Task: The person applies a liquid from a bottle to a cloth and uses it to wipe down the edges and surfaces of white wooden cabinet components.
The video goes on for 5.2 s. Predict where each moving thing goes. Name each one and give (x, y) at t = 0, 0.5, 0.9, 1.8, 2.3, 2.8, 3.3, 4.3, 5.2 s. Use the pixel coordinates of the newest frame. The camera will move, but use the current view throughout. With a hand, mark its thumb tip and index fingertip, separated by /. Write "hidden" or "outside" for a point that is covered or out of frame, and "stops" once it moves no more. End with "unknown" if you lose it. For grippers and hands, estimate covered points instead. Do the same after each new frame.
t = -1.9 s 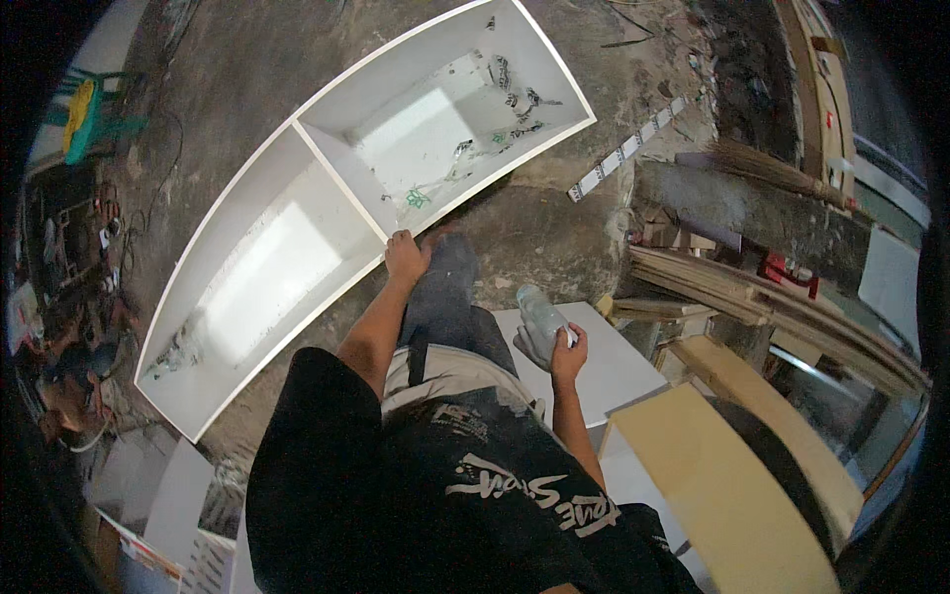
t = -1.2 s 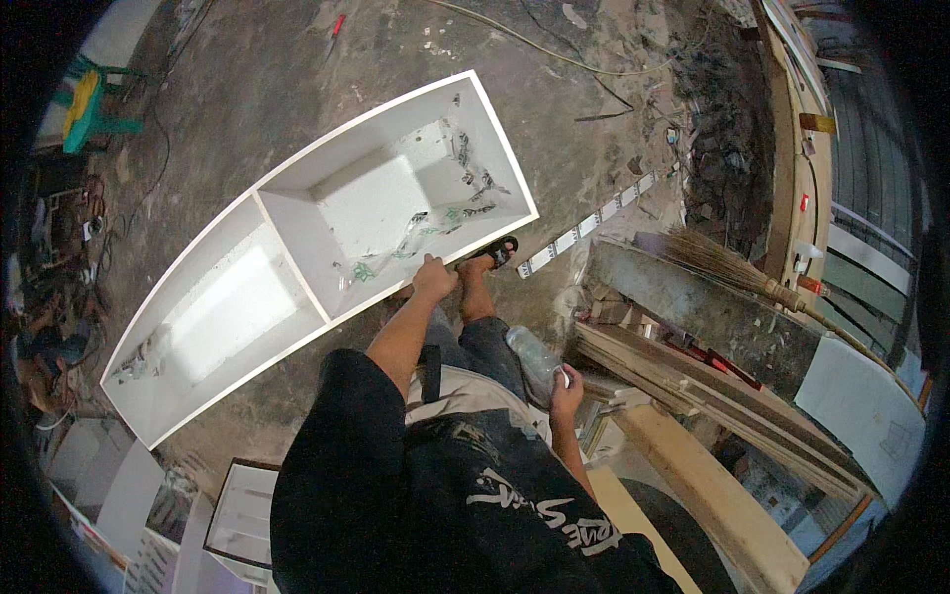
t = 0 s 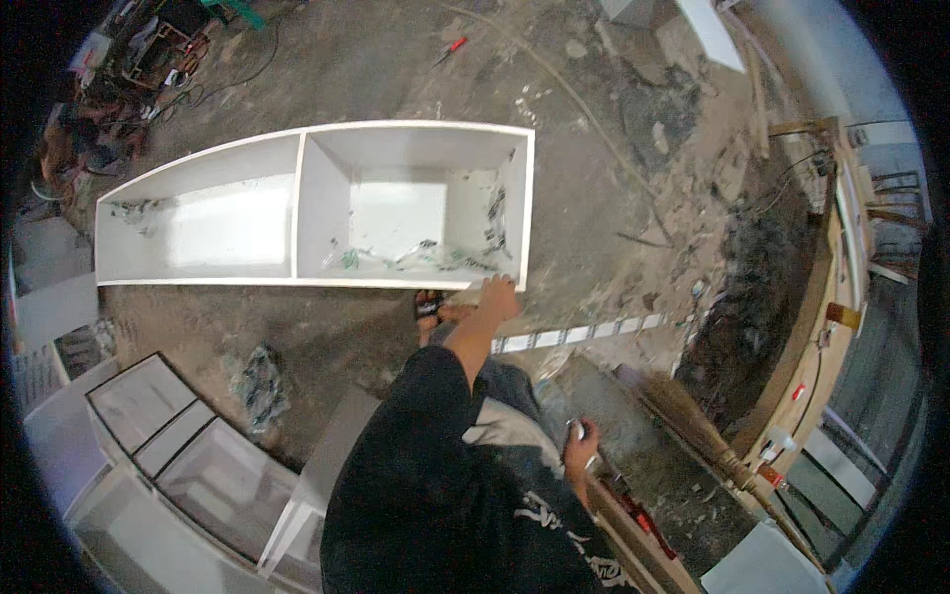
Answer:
clear plastic bottle with blue cap: (561, 422) hidden hidden hidden hidden (562, 368) (615, 410) (576, 411) hidden
white cloth rag: (580, 437) (574, 438) (582, 446) (572, 435) (568, 422) (582, 386) (671, 395) (645, 383) (608, 351)
left hand: (518, 308)/(512, 286) (527, 304)/(520, 287) (529, 286)/(518, 287) (515, 285)/(510, 280) (496, 266)/(487, 264) (513, 396)/(525, 391) (504, 374)/(507, 362) (516, 409)/(525, 395) (551, 398)/(520, 387)
right hand: (572, 424)/(582, 420) (562, 426)/(574, 423) (565, 430)/(577, 428) (564, 420)/(577, 416) (559, 415)/(572, 410) (574, 380)/(599, 365) (583, 431)/(583, 395) (585, 450)/(539, 443) (552, 406)/(535, 385)

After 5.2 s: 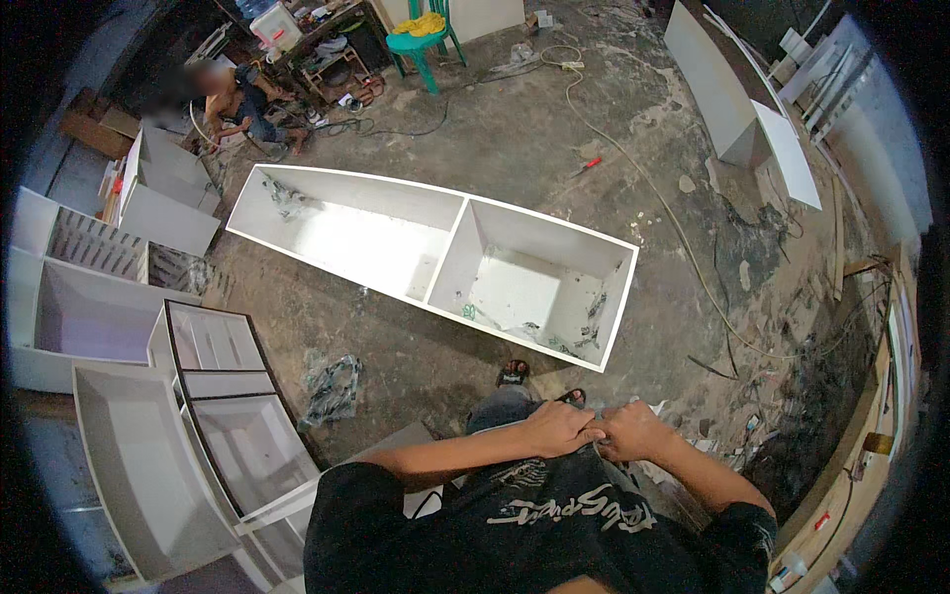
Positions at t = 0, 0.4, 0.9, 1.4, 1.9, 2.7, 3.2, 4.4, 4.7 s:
clear plastic bottle with blue cap: hidden hidden (642, 395) (581, 382) (473, 346) (443, 375) (455, 368) (412, 394) (396, 407)
white cloth rag: (653, 411) (660, 407) (671, 401) (598, 398) (633, 347) (699, 317) (646, 373) (574, 329) (540, 323)
left hand: (601, 434)/(578, 427) (602, 430)/(575, 419) (561, 384)/(543, 384) (581, 396)/(586, 364) (492, 366)/(477, 343) (454, 383)/(441, 367) (467, 385)/(454, 365) (427, 399)/(407, 394) (417, 400)/(402, 406)
right hand: (599, 448)/(590, 428) (600, 443)/(589, 425) (638, 414)/(636, 379) (586, 401)/(594, 361) (629, 360)/(648, 328) (621, 301)/(628, 274) (599, 369)/(608, 355) (571, 330)/(577, 319) (564, 339)/(564, 334)

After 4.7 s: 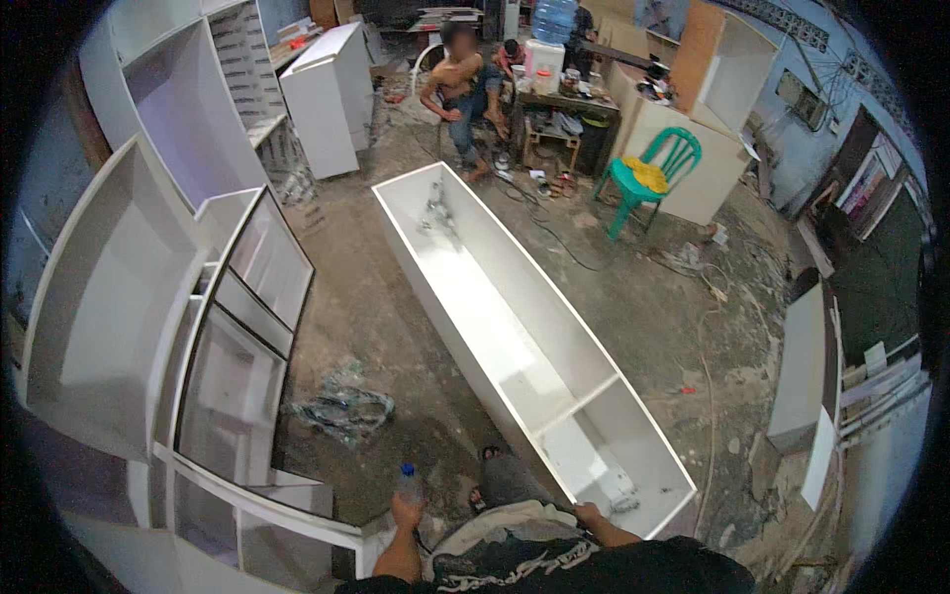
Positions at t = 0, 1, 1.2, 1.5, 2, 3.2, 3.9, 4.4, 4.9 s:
clear plastic bottle with blue cap: (408, 486) (340, 442) (340, 457) (319, 403) (305, 302) (337, 197) (369, 285) (342, 329) (361, 299)
white cloth rag: (578, 494) (491, 403) (470, 377) (433, 326) (445, 323) (349, 179) (360, 291) hidden hidden
left hand: (437, 496)/(411, 487) (368, 446)/(344, 442) (366, 457)/(343, 456) (339, 410)/(318, 406) (307, 311)/(291, 310) (334, 215)/(349, 206) (296, 223)/(298, 225) (325, 242)/(326, 246) (336, 247)/(338, 251)
right hand: (578, 514)/(580, 509) (480, 381)/(487, 382) (463, 367)/(474, 369) (419, 322)/(431, 321) (424, 314)/(432, 319) (335, 182)/(351, 185) (374, 282)/(383, 295) (341, 320)/(343, 337) (368, 297)/(369, 313)

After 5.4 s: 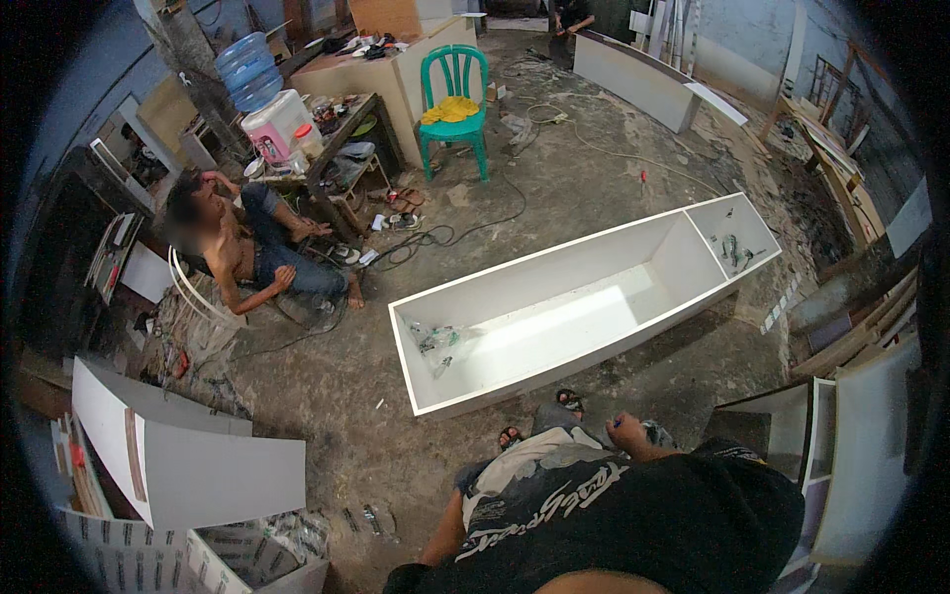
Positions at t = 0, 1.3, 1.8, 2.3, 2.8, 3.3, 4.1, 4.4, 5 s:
clear plastic bottle with blue cap: (607, 428) (612, 416) (611, 412) (609, 409) (611, 423) (622, 433) (569, 385) (529, 408) (448, 427)
white cloth rag: hidden hidden hidden hidden hidden hidden (585, 361) (553, 407) (481, 406)
left hand: (485, 469)/(486, 464) (465, 512)/(463, 504) (496, 476)/(492, 465) (512, 454)/(510, 443) (502, 464)/(500, 453) (486, 480)/(481, 468) (487, 445)/(459, 407) (547, 434)/(536, 396) (481, 437)/(457, 408)
right hand: (608, 422)/(620, 421) (609, 403)/(621, 401) (611, 413)/(625, 410) (615, 395)/(628, 389) (612, 411)/(624, 412) (622, 423)/(635, 422) (561, 393)/(569, 368) (527, 415)/(531, 379) (590, 448)/(586, 441)

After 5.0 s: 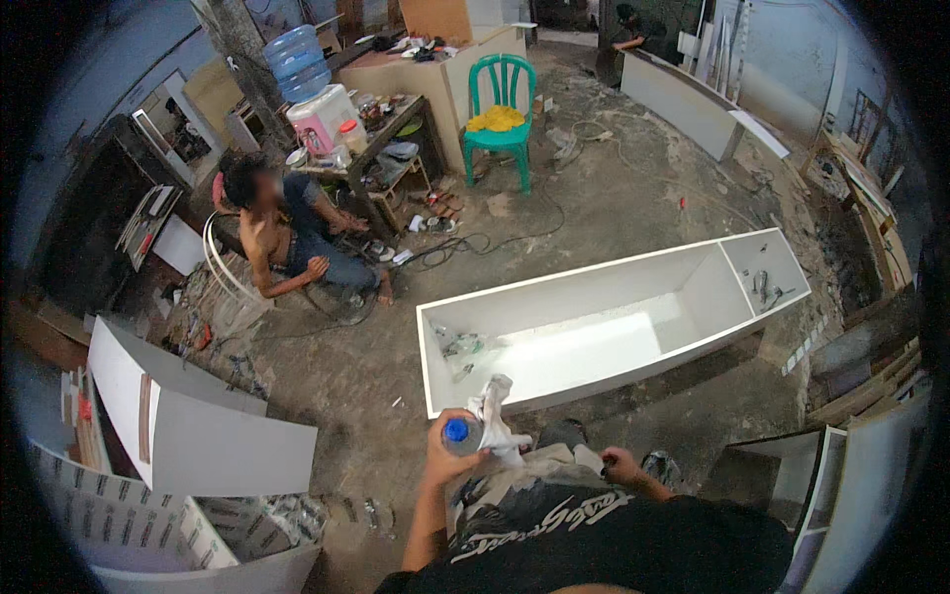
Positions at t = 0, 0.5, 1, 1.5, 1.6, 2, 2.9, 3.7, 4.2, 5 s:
clear plastic bottle with blue cap: (459, 435) (450, 427) (496, 404) (510, 407) (514, 406) (513, 423) (502, 445) (526, 424) (528, 419) (528, 456)
white cloth rag: (494, 419) (488, 410) (531, 392) (544, 394) (546, 391) (541, 403) (558, 385) (569, 369) (555, 391) (564, 398)
left hand: (489, 449)/(471, 418) (483, 439)/(459, 412) (524, 421)/(504, 388) (541, 422)/(519, 390) (542, 422)/(521, 390) (540, 435)/(518, 405) (543, 456)/(508, 412) (560, 435)/(526, 399) (561, 430)/(533, 408) (560, 424)/(551, 418)
right hand: (598, 471)/(595, 464) (612, 473)/(614, 465) (614, 457)/(613, 456) (595, 443)/(594, 441) (598, 439)/(597, 438) (626, 449)/(623, 450) (581, 366)/(581, 359) (569, 368)/(561, 344) (548, 401)/(533, 382) (548, 394)/(536, 381)

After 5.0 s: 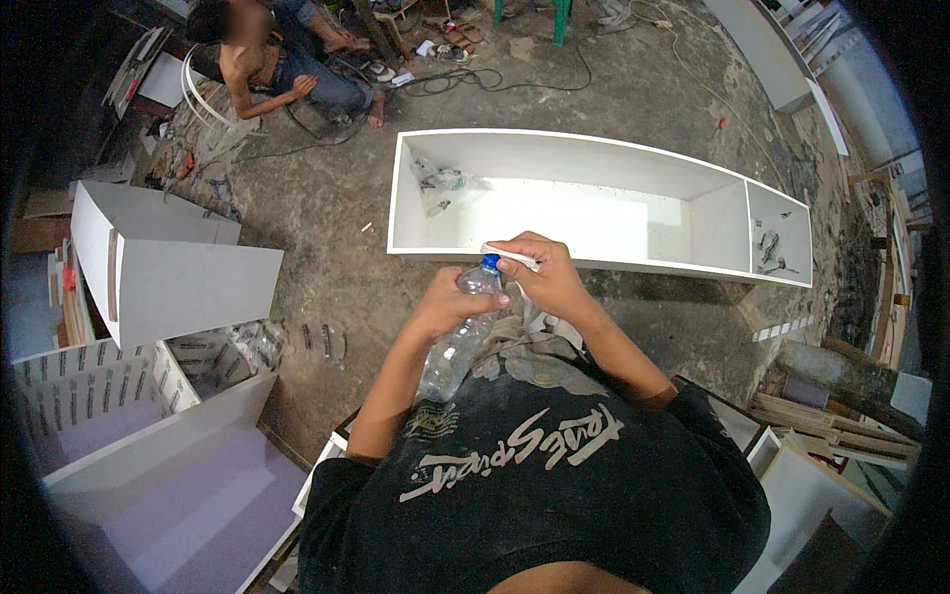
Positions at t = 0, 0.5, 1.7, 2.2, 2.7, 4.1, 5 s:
clear plastic bottle with blue cap: (462, 327) (458, 289) hidden hidden hidden hidden hidden
white cloth rag: (517, 275) (521, 288) (573, 262) (575, 256) (616, 262) (716, 279) (758, 288)
left hand: (504, 303)/(498, 291) (480, 297)/(460, 268) (445, 325)/(430, 326) (429, 336)/(418, 338) (416, 332)/(409, 335) (638, 291)/(641, 269) (717, 303)/(715, 281)
right hand: (500, 265)/(491, 246) (525, 247)/(522, 240) (570, 271)/(567, 261) (564, 274)/(564, 263) (602, 279)/(601, 268) (707, 285)/(705, 276) (747, 295)/(746, 286)

